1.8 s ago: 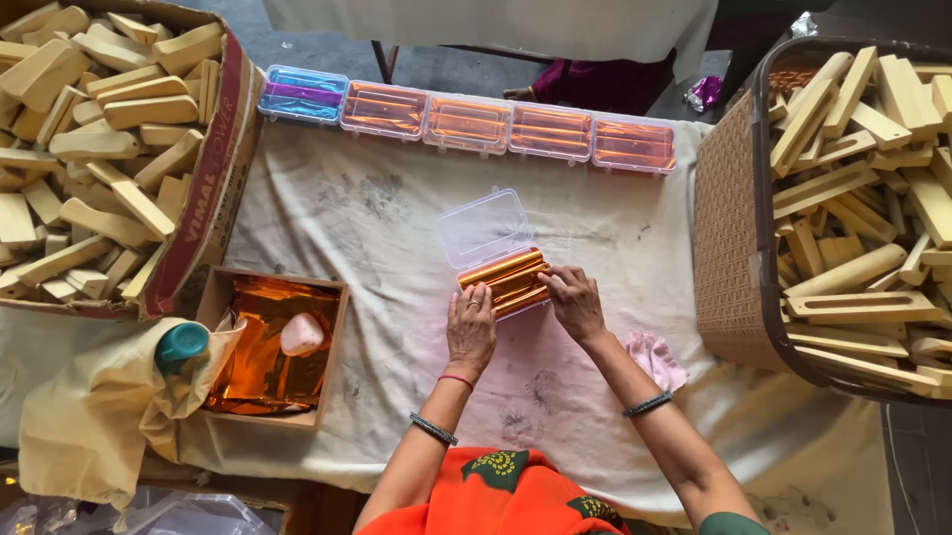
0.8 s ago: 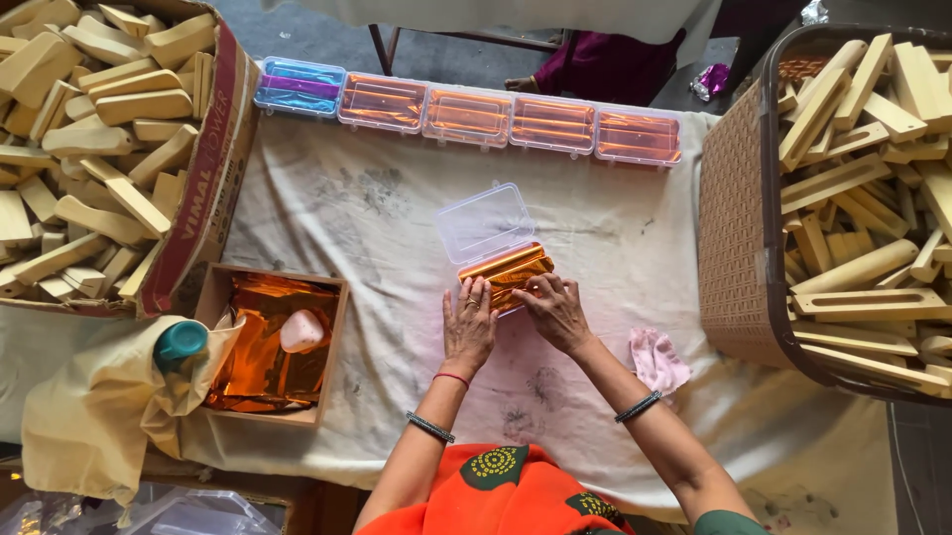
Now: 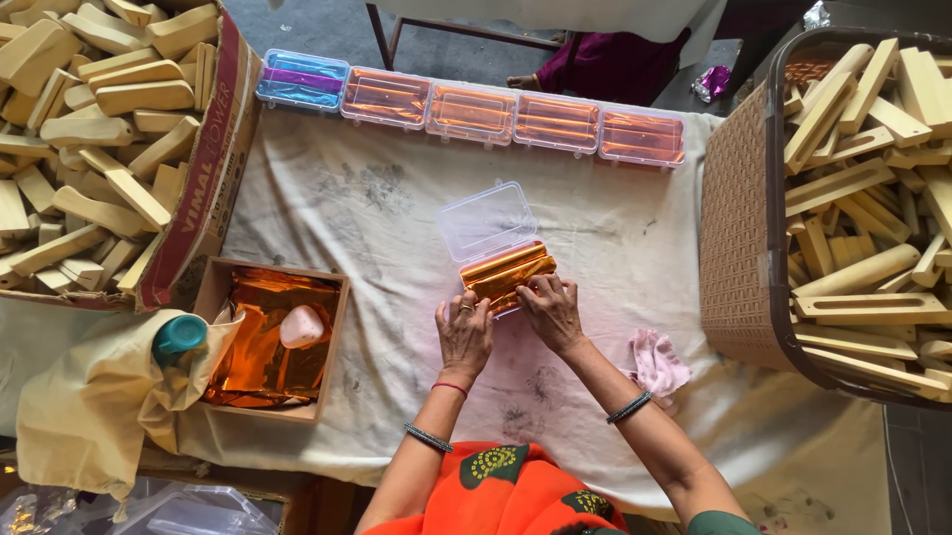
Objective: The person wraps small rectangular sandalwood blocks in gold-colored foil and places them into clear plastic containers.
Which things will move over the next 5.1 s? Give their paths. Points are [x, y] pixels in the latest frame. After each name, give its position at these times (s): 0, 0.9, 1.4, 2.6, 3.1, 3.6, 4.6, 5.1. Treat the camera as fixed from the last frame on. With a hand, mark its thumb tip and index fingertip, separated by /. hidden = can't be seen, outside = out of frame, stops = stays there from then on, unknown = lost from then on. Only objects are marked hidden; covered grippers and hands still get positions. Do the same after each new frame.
right hand: [519, 300]/[519, 287] [510, 302]/[506, 289] [519, 301]/[516, 289] [551, 280]/[555, 268] [530, 298]/[525, 290] [520, 299]/[519, 290] [509, 291]/[500, 281] [508, 288]/[501, 280]

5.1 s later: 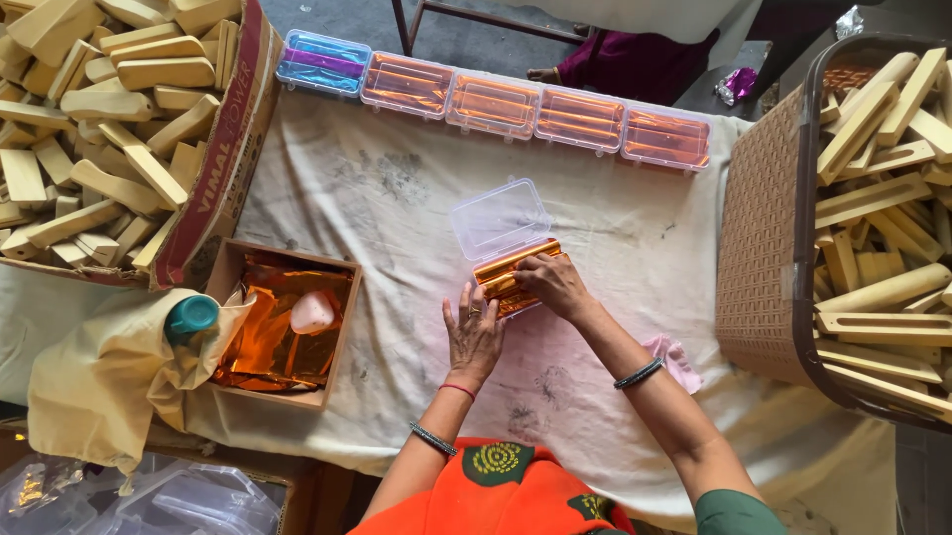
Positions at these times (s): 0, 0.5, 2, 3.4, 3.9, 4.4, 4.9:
left hand: [505, 320]/[493, 301] [494, 327]/[493, 301] [495, 326]/[495, 297] [495, 324]/[490, 296] [495, 333]/[494, 299] [490, 315]/[482, 293] [479, 283]/[479, 279]
right hand: [521, 284]/[514, 275] [524, 286]/[517, 279] [518, 307]/[510, 293] [503, 305]/[501, 291] [563, 285]/[565, 271] [575, 277]/[576, 266] [568, 262]/[569, 255]

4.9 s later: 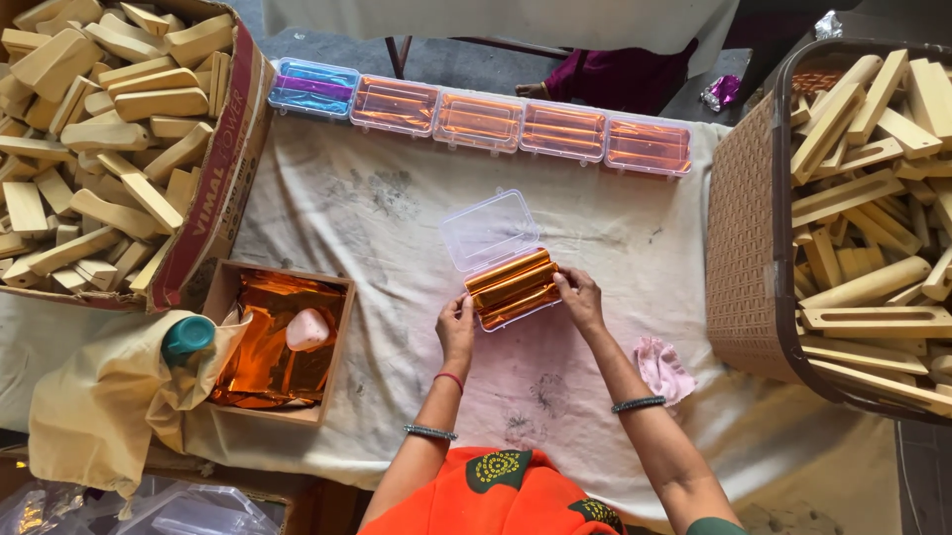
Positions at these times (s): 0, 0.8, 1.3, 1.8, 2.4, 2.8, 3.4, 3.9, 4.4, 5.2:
clear plastic container of foil-wrapped blocks: [513, 288] [511, 295] [510, 294] [511, 293] [513, 294] [514, 294] [514, 292] [513, 292] [513, 297] [522, 314]
left hand: [469, 297]/[470, 293] [470, 297]/[462, 293] [469, 295]/[463, 298] [490, 302]/[464, 286] [487, 308]/[463, 290] [478, 309]/[464, 292] [487, 331]/[465, 293] [482, 316]/[467, 297] [481, 318]/[473, 301] [492, 332]/[478, 300]
right hand: [557, 273]/[558, 266] [555, 279]/[559, 286] [553, 276]/[559, 287] [547, 283]/[561, 281] [541, 297]/[567, 275] [555, 293]/[571, 278] [546, 214]/[553, 209] [554, 300]/[566, 278] [554, 305]/[557, 307] [558, 338]/[567, 317]

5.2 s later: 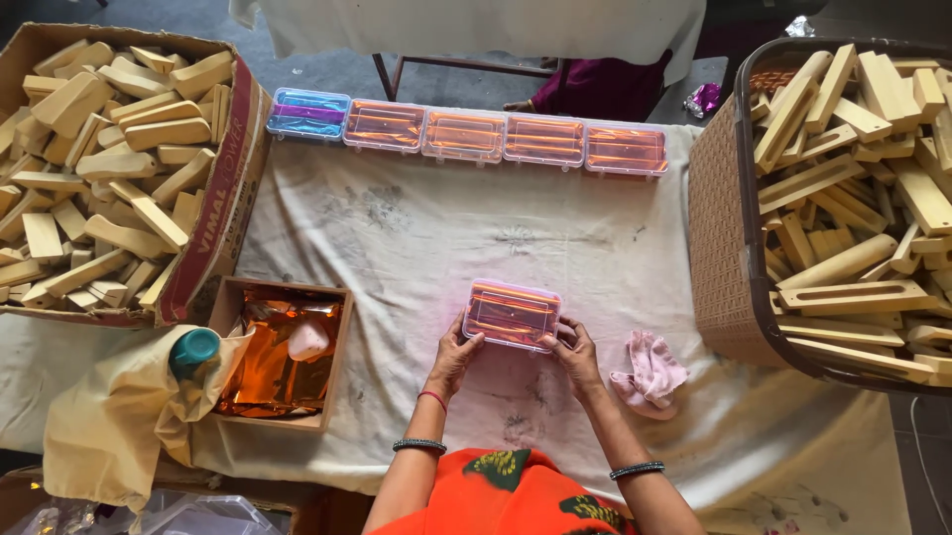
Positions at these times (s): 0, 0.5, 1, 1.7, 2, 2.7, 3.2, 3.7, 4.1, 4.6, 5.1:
clear plastic container of foil-wrapped blocks: [512, 317] [511, 318] [503, 313] [505, 303] [500, 305] [391, 149] [308, 99] [303, 101] [318, 96] stops
small pink cloth: [649, 374] [649, 374] [649, 374] [649, 374] [649, 374] [649, 374] [649, 374] [649, 374] [649, 374] [621, 365] [692, 356]
left hand: [483, 335]/[470, 306] [475, 331]/[470, 309] [484, 334]/[471, 305] [487, 331]/[479, 318] [484, 330]/[476, 318] [442, 307]/[419, 285] [462, 322]/[433, 300] [458, 326]/[429, 304] [451, 315]/[423, 289] [523, 348]/[520, 331] [508, 347]/[512, 368]
right hand: [547, 337]/[556, 316] [545, 335]/[553, 315] [542, 343]/[548, 324] [549, 339]/[553, 325] [549, 340]/[554, 326] [442, 178]/[452, 167] [350, 123]/[365, 112] [351, 137]/[358, 121] [537, 267]/[536, 249] [631, 359]/[642, 341] [691, 366]/[682, 347]

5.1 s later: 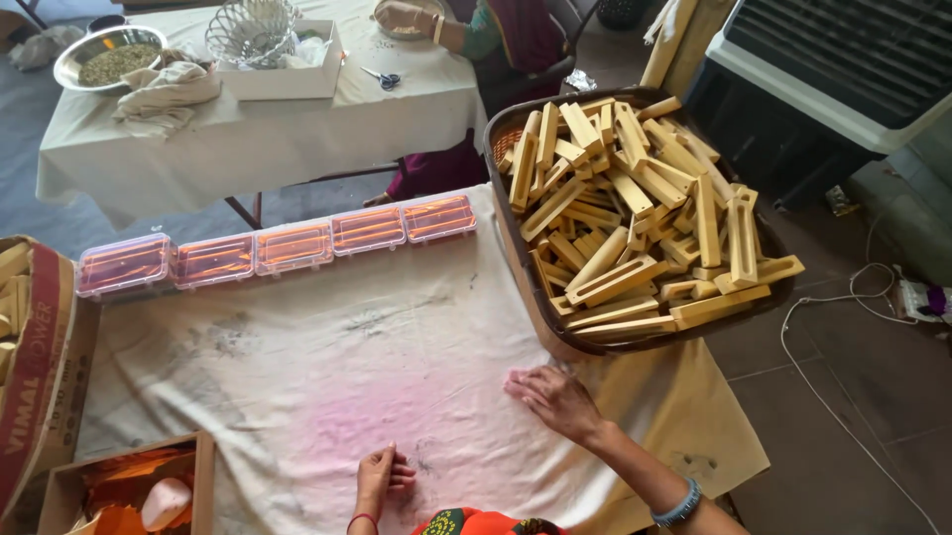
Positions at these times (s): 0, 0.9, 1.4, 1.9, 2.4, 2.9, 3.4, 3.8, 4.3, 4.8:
small pink cloth: [533, 386] [534, 380] [534, 380] [534, 380] [534, 380] [538, 380] [439, 384] [383, 448] [388, 436] [384, 452]
slotted wooden block: hidden hidden [584, 225] [588, 243] [376, 440] [372, 438] [391, 418] [390, 414] [385, 415] [376, 415]
slotted wooden block: hidden [589, 252] [573, 254] [590, 238] [311, 478] [189, 526] stops
left hand: [392, 439]/[404, 458] [397, 442]/[408, 457] [398, 442]/[408, 454] [399, 439]/[411, 445] [357, 423]/[391, 410] [354, 427]/[381, 417] [373, 408]/[392, 394] [380, 411]/[397, 419] [380, 413]/[399, 422] [372, 414]/[393, 420]
right hand: [523, 399]/[508, 386] [627, 281]/[623, 278] [573, 246]/[594, 250] [588, 256]/[598, 251] [393, 446]/[393, 434] [512, 383]/[520, 359] [454, 383]/[430, 360] [380, 451]/[384, 438] [388, 436]/[389, 427] [383, 441]/[382, 433]

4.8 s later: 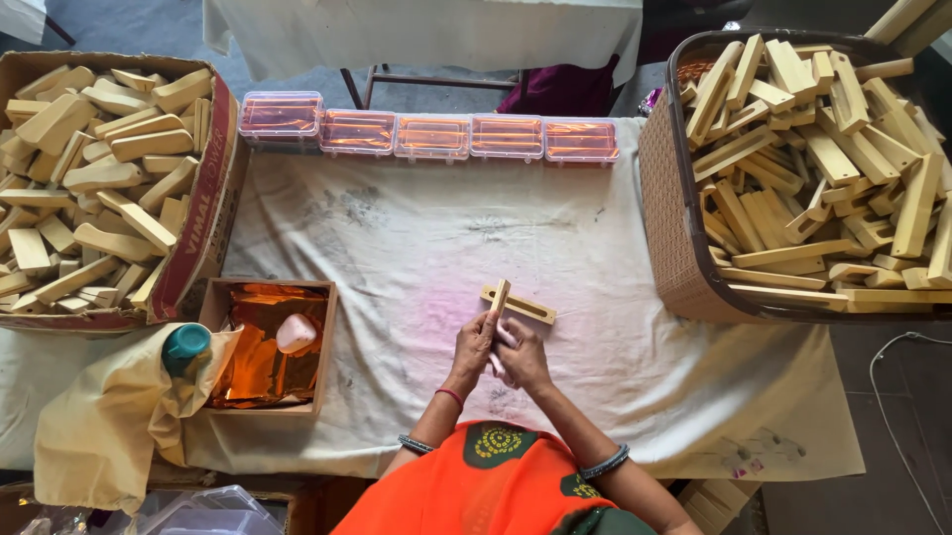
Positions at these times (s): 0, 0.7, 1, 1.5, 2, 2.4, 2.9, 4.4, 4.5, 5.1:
small pink cloth: [504, 346] [509, 286] [489, 325] [507, 308] [491, 328] [503, 298] [512, 322] [497, 294] [499, 271] [501, 264]
slotted wooden block: [495, 314] [501, 334] [489, 305] [500, 315] [499, 308] [498, 319] [493, 315] [498, 286] [498, 283] hidden
left hand: [494, 311]/[507, 323] [495, 304]/[510, 298] [480, 298]/[489, 288] [495, 303]/[507, 294] [481, 304]/[500, 306] [492, 304]/[506, 311] [484, 302]/[500, 306] [487, 305]/[508, 294] [499, 309]/[511, 292] [497, 297]/[517, 299]
right hand: [495, 339]/[494, 332] [507, 297]/[516, 277] [484, 341]/[490, 324] [500, 318]/[508, 310] [495, 340]/[499, 324] [505, 311]/[507, 292] [507, 325]/[514, 311] [486, 308]/[497, 282] [499, 282]/[510, 259] [504, 271]/[515, 249]

